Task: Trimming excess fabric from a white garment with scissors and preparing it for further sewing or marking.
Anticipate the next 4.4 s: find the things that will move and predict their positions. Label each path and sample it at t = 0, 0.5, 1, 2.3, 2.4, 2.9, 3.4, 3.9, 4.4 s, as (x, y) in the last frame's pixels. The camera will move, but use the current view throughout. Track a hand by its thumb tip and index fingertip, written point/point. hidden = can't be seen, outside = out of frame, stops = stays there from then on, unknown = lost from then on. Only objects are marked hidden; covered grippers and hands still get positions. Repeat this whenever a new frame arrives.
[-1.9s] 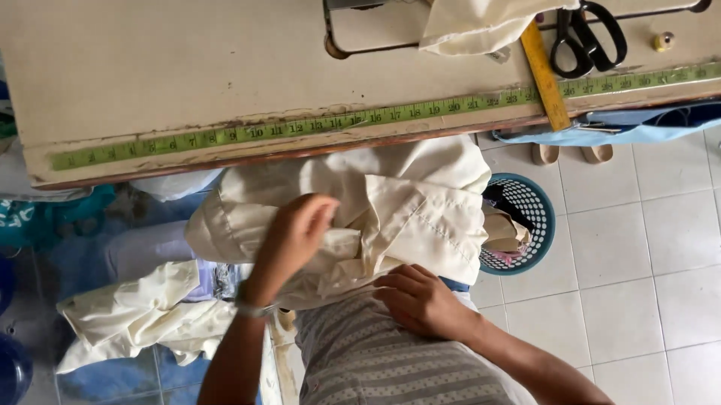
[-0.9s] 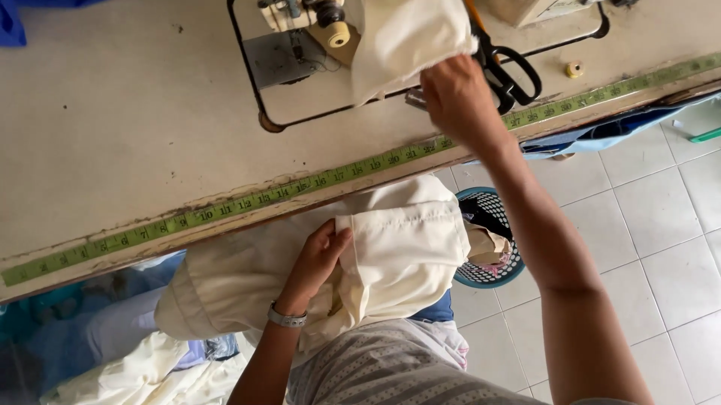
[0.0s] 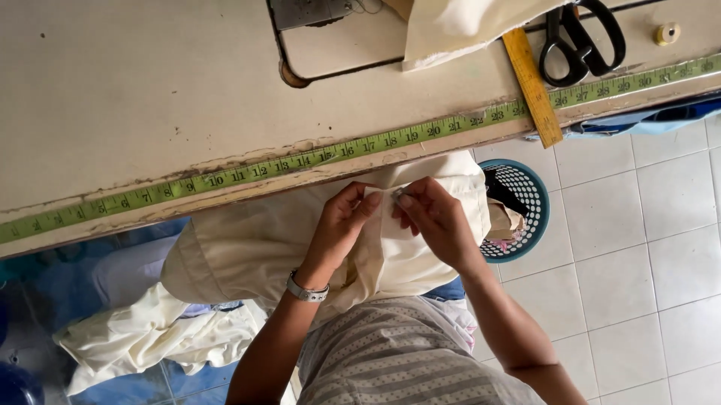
cream-white garment: (366, 242) (367, 245) (368, 244) (369, 246) (370, 246) (318, 236) stops
small metal razor blade: (399, 196) (397, 198) (398, 200) (418, 196) (429, 196) (417, 211) (415, 214) stops
left hand: (375, 198)/(381, 195) (383, 199)/(389, 200) (390, 201)/(393, 206) (386, 196)/(394, 203) (384, 197)/(397, 202) (397, 215)/(393, 216) (399, 219)/(399, 224) stops
right hand: (404, 201)/(401, 198) (398, 204)/(398, 207) (400, 208)/(401, 212) (417, 208)/(414, 206) (430, 199)/(423, 199) (421, 215)/(418, 216) (416, 217)/(421, 222) (412, 216)/(416, 219) (412, 215)/(412, 218)

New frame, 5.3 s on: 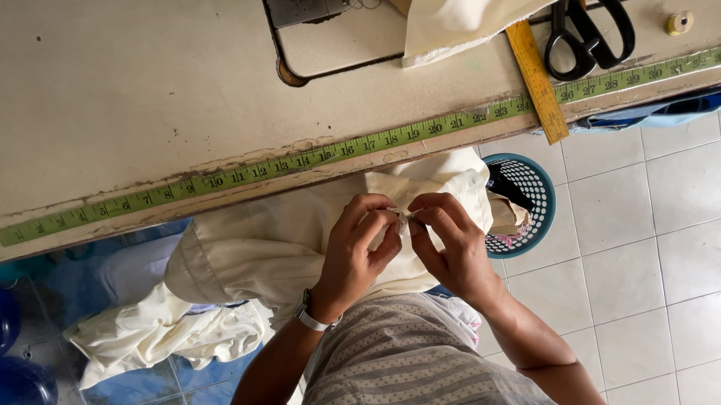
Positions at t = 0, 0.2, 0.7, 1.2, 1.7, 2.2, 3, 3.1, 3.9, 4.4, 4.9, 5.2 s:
cream-white garment: (319, 239) (318, 239) (311, 238) (309, 238) (313, 234) (318, 235) (325, 230) (326, 230) (327, 232) (335, 232) stops
small metal razor blade: hidden hidden hidden hidden (428, 201) (415, 199) (414, 202) (415, 205) (413, 218) (420, 230) (417, 242) (414, 252)
left hand: (395, 222)/(395, 228) (395, 223)/(397, 227) (386, 223)/(388, 229) (386, 224)/(388, 228) (386, 211)/(398, 207) (392, 216)/(408, 188) (407, 232)/(418, 181) (408, 233)/(418, 180) (411, 231)/(422, 210) (419, 251)/(437, 198) (420, 253)/(431, 189) (417, 245)/(426, 180)
right hand: (411, 221)/(412, 224) (408, 222)/(410, 225) (416, 220)/(417, 224) (404, 224)/(405, 221) (428, 210)/(423, 210) (412, 211)/(410, 220) (414, 212)/(412, 222) (415, 215)/(414, 223) (416, 225)/(414, 235) (420, 237)/(419, 245) (420, 250)/(421, 259) (416, 258)/(419, 265)

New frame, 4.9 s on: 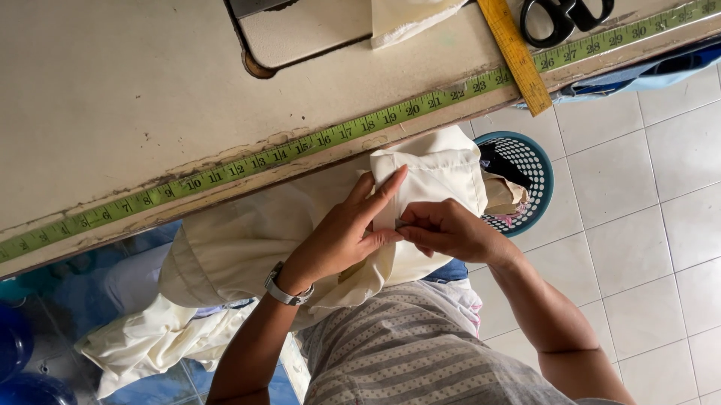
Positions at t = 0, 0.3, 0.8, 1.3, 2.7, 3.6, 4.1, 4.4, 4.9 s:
cream-white garment: (310, 223) (310, 221) (311, 224) (323, 226) (359, 184) (351, 205) (330, 225) (316, 235) (256, 257)
small metal razor blade: (400, 225) (397, 236) (427, 194) (459, 195) (410, 216) (477, 179) (367, 201) hidden hidden
left hand: (401, 236)/(407, 170) (398, 229)/(401, 161) (394, 209)/(406, 163) (385, 201)/(405, 174) (385, 209)/(378, 199) (405, 242)/(400, 228) (319, 279)/(327, 268) (207, 223)/(217, 216) (166, 247)/(154, 233)
right hand: (403, 233)/(405, 242) (400, 242)/(403, 249) (438, 201)/(430, 201) (464, 197)/(456, 203) (411, 221)/(418, 225) (470, 184)/(463, 181) (378, 208)/(372, 206) (359, 295)/(358, 289) (227, 337)/(233, 329)

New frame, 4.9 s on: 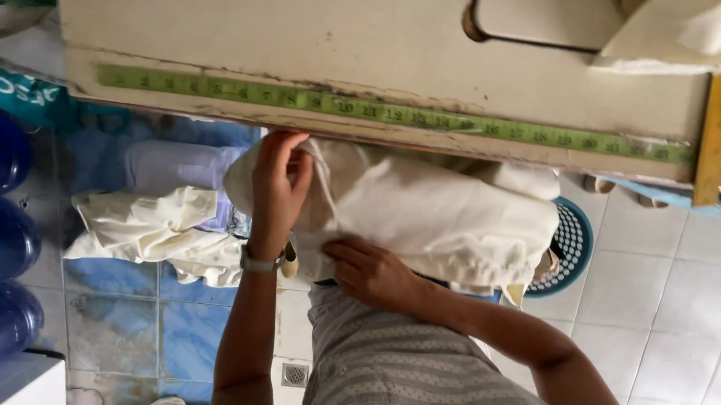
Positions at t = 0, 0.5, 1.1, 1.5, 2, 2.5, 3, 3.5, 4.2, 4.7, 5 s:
cream-white garment: (389, 208) (371, 206) (382, 192) (372, 182) (344, 194) (351, 171) (370, 189) stops
small metal razor blade: hidden hidden (350, 197) (351, 205) (360, 182) (337, 199) (327, 210) (326, 215) stops
left hand: (297, 153)/(301, 135) (323, 241)/(324, 244) (332, 240)/(334, 215) (336, 237)/(328, 207) (312, 243)/(307, 232) (319, 211)/(322, 215) (309, 220)/(319, 225) (305, 220)/(318, 226) (301, 223)/(314, 230) stops
right hand: (332, 272)/(333, 266) (354, 292)/(347, 283) (354, 201)/(350, 211) (353, 210)/(352, 219) (363, 193)/(361, 194) (337, 200)/(346, 203) (330, 217)/(335, 216) (331, 219)/(337, 217) stops

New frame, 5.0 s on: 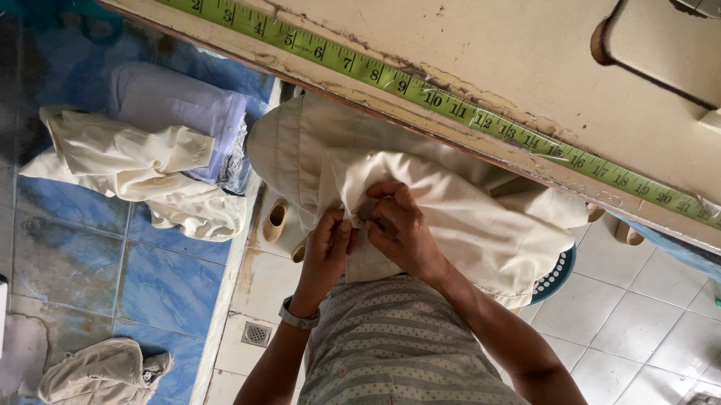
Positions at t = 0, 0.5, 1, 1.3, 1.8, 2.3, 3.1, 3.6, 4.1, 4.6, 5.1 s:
cream-white garment: (426, 200) (427, 199) (427, 200) (428, 200) (438, 198) (418, 208) (421, 203) (424, 210) (428, 208) (430, 208) (429, 216)
small metal razor blade: (365, 215) (365, 216) (361, 217) (361, 216) (388, 208) (377, 230) (385, 234) (392, 243) (397, 239) (392, 245) (396, 255)
left hand: (344, 220)/(355, 229) (341, 223)/(352, 230) (341, 222)/(352, 230) (341, 222)/(352, 229) (339, 217)/(350, 225) (358, 243)/(344, 227) (374, 255)/(379, 229) (385, 262)/(386, 222) (397, 272)/(388, 216) (385, 266)/(395, 231) (390, 281)/(392, 233)
right hand: (369, 222)/(375, 218) (369, 225)/(377, 222) (364, 225)/(375, 222) (365, 224)/(375, 222) (388, 220)/(396, 224) (382, 239)/(382, 245) (383, 246)/(389, 252) (393, 257)/(396, 260) (399, 254)/(401, 258) (395, 255)/(397, 259) (397, 267)/(398, 268)

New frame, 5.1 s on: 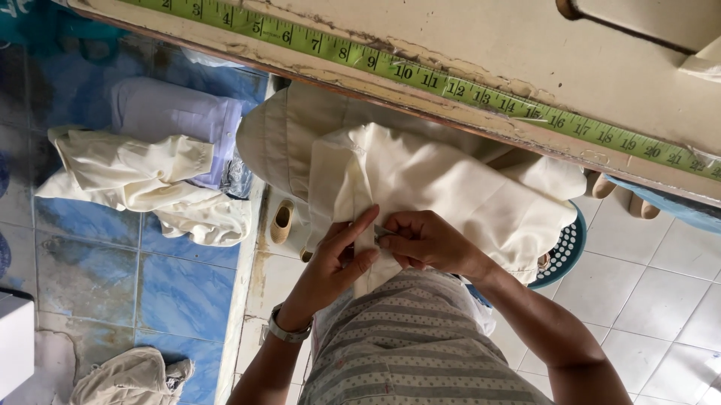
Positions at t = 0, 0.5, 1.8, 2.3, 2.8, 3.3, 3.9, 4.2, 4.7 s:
cream-white garment: (408, 189) (409, 186) (415, 169) (418, 181) (417, 182) (416, 180) (418, 186) (409, 185) (410, 181)
small metal razor blade: (381, 232) (392, 224) (391, 201) (397, 219) (395, 218) (394, 213) (385, 237) (423, 201) (399, 198)
left hand: (374, 256)/(374, 209) (393, 256)/(385, 190) (381, 226)/(395, 201) (398, 241)/(409, 184) (397, 230)/(406, 166) (393, 213)/(407, 162) (378, 200)/(395, 156) (378, 209)/(357, 195) (328, 198)/(334, 194)
right hand: (382, 243)/(384, 245) (395, 238)/(396, 240) (393, 212)/(395, 217) (400, 230)/(403, 235) (399, 228)/(401, 235) (397, 226)/(401, 230) (397, 245)/(395, 250) (422, 207)/(411, 210) (394, 202)/(393, 212)

